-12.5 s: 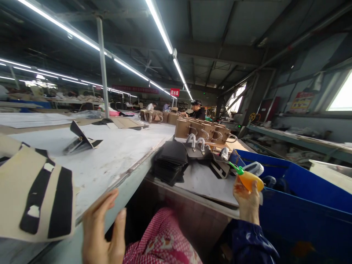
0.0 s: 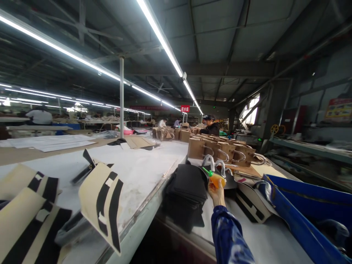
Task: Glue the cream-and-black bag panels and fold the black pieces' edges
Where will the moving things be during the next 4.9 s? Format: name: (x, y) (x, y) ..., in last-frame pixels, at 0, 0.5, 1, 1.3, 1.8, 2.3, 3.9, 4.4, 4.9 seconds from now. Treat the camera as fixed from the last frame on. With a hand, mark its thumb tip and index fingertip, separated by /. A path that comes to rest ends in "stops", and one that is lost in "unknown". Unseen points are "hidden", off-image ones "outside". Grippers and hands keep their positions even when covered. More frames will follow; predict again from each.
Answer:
amber glue bottle with green nozzle: (217, 180) (248, 168) (294, 222) (271, 229) (234, 234) (276, 254) hidden hidden outside
cream-and-black bag panel: (212, 176) (223, 173) (238, 228) outside outside outside outside outside outside
right hand: (220, 175)/(216, 174) (251, 166)/(245, 164) (304, 226)/(281, 207) (281, 233)/(264, 219) (236, 229)/(226, 228) outside/(261, 231) unknown

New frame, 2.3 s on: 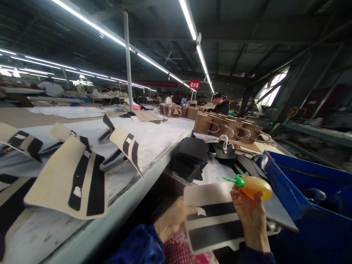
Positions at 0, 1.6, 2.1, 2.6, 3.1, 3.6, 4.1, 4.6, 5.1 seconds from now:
amber glue bottle with green nozzle: (255, 188) hidden hidden (236, 197) (246, 194) (241, 197) (239, 201) (250, 195) (255, 193)
cream-and-black bag panel: (215, 216) (222, 210) (218, 209) (214, 209) (206, 215) (203, 217) (200, 220) (202, 222) (203, 222)
left hand: (200, 199)/(202, 201) (199, 202)/(203, 188) (194, 201)/(197, 194) (192, 201)/(191, 194) (184, 203)/(185, 196) (182, 205)/(185, 197) (179, 207)/(182, 202) (180, 208)/(179, 193) (178, 208)/(179, 195)

